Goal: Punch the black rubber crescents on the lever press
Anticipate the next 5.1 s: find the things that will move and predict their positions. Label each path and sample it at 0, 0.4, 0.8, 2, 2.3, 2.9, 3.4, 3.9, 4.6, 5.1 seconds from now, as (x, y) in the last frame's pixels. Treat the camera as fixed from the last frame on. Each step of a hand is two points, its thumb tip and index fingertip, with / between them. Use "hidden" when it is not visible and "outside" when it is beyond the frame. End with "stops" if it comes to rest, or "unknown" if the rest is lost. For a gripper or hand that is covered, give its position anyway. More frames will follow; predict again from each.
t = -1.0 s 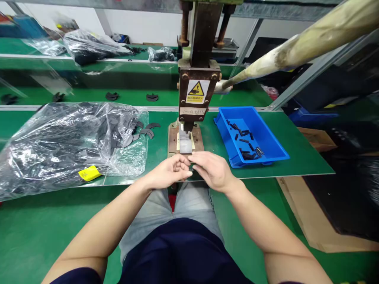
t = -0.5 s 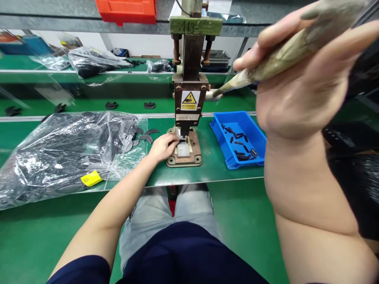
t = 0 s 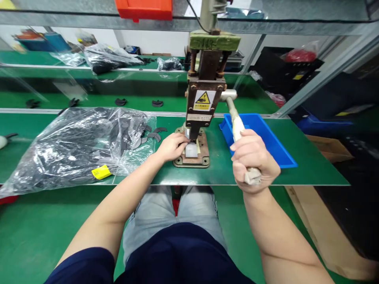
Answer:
black rubber crescent: (160, 129) (160, 129) (162, 125) (185, 139) (186, 140) (187, 142) stops
black rubber crescent: (155, 136) (155, 136) hidden hidden hidden hidden (157, 138) (158, 130) (171, 132) (180, 138)
left hand: (187, 144)/(191, 143) (158, 129)/(159, 124) (162, 129)/(159, 129) (190, 138)/(182, 139) (193, 141)/(188, 140) (193, 141)/(189, 142) (157, 135)/(157, 133) (156, 134)/(158, 131) (175, 136)/(171, 139) (187, 138)/(181, 140)

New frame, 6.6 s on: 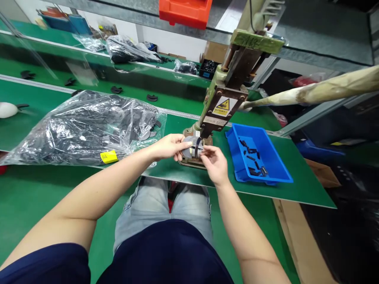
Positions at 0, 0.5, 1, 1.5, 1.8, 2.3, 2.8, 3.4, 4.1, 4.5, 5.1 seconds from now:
tape-wrapped press lever: (311, 95) (311, 95) (311, 95) (311, 95) (311, 95) (311, 95) (311, 95) (311, 95) (311, 95) (311, 95) (309, 122)
small black plastic bar: (200, 148) (201, 162) (197, 159) (197, 158) (179, 134) hidden hidden hidden hidden hidden hidden
black rubber crescent: (197, 147) (197, 161) (192, 159) (199, 155) (179, 134) (182, 121) (187, 104) stops
black rubber crescent: (189, 144) (189, 158) (186, 155) (188, 158) (173, 134) hidden hidden hidden hidden hidden hidden
small black plastic bar: hidden hidden hidden hidden hidden hidden hidden (225, 163) (204, 165) (194, 149) (201, 143)
left hand: (196, 143)/(185, 147) (201, 156)/(186, 159) (192, 150)/(181, 150) (194, 152)/(188, 153) (180, 131)/(175, 134) (182, 111)/(178, 112) (171, 153)/(170, 149) (202, 160)/(198, 159) (206, 171)/(198, 169) (192, 150)/(193, 149) (193, 144)/(197, 145)
right hand: (202, 156)/(205, 148) (193, 160)/(193, 160) (194, 161)/(192, 160) (198, 161)/(196, 155) (219, 170)/(220, 159) (251, 168)/(250, 157) unknown

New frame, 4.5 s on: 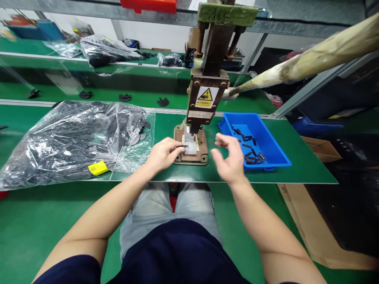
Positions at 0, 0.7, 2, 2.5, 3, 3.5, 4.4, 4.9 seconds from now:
tape-wrapped press lever: (293, 69) (294, 100) (241, 126) (241, 126) (241, 127) (242, 128) (242, 127) (239, 125)
small black plastic bar: (184, 147) (191, 138) (191, 138) (191, 138) (191, 138) (191, 138) (191, 138) hidden
black rubber crescent: hidden hidden (153, 126) (163, 131) (181, 132) (188, 137) stops
left hand: (183, 148)/(184, 146) (184, 140)/(189, 140) (151, 130)/(153, 125) (159, 139)/(160, 132) (181, 136)/(175, 135) (189, 134)/(182, 137) (192, 138)/(187, 137) (146, 137)/(142, 138)
right hand: (212, 151)/(218, 134) (297, 104)/(278, 105) (232, 159)/(235, 164) (231, 158)/(236, 163) (232, 158)/(236, 164) (233, 160)/(236, 163) (236, 159)/(235, 163) (233, 157)/(236, 163)

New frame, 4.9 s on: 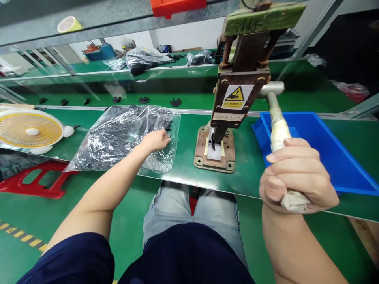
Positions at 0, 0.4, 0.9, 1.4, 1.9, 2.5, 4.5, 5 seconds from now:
tape-wrapped press lever: (280, 134) (279, 133) (281, 134) (281, 134) (282, 135) (282, 136) hidden outside
small black plastic bar: hidden hidden hidden hidden hidden hidden (210, 143) (210, 162)
black rubber crescent: (213, 144) (213, 144) (213, 144) (213, 144) (213, 144) (213, 144) (205, 142) (198, 166)
black rubber crescent: hidden hidden (172, 124) (174, 124) (178, 121) (188, 140) (200, 142) (197, 159)
left hand: (170, 139)/(166, 140) (171, 129)/(166, 126) (169, 132)/(168, 126) (172, 127)/(172, 122) (179, 125)/(178, 123) (185, 143)/(187, 140) (208, 138)/(197, 141) (207, 158)/(193, 159)

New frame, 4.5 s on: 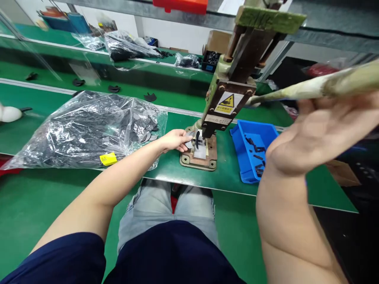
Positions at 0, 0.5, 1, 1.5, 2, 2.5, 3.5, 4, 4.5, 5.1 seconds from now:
small black plastic bar: (199, 141) (203, 158) (198, 161) (198, 168) (196, 164) hidden hidden hidden hidden hidden
black rubber crescent: (197, 140) (194, 163) (186, 166) (187, 167) (190, 160) (180, 149) (175, 101) stops
black rubber crescent: (189, 140) (189, 156) (184, 156) (186, 168) (188, 166) (179, 151) hidden hidden hidden hidden
small black plastic bar: hidden hidden hidden hidden hidden hidden hidden hidden (249, 161) (203, 171)
left hand: (196, 137)/(186, 139) (200, 155)/(185, 156) (193, 153)/(182, 153) (194, 162)/(181, 162) (194, 158)/(181, 161) (188, 146)/(182, 149) (174, 130)/(171, 129) (163, 156)/(163, 153) (194, 164)/(193, 155) (198, 173)/(199, 167)

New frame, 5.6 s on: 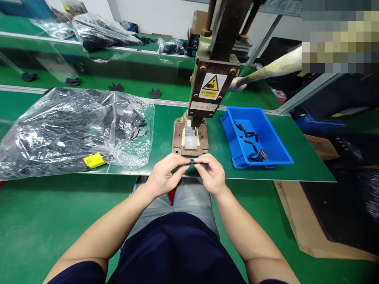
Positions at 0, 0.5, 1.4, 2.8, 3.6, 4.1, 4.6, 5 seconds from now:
tape-wrapped press lever: (293, 61) (338, 46) (246, 122) stops
small black plastic bar: (192, 163) (190, 133) stops
black rubber crescent: hidden hidden hidden (147, 136) (142, 124) (181, 129) (186, 130) (187, 131)
left hand: (187, 169)/(191, 163) (185, 133)/(188, 133) (138, 141)/(132, 140) (139, 139)/(144, 133) (142, 129)/(142, 129) (186, 128)/(177, 130) (192, 129)/(183, 132) (193, 133)/(186, 132)

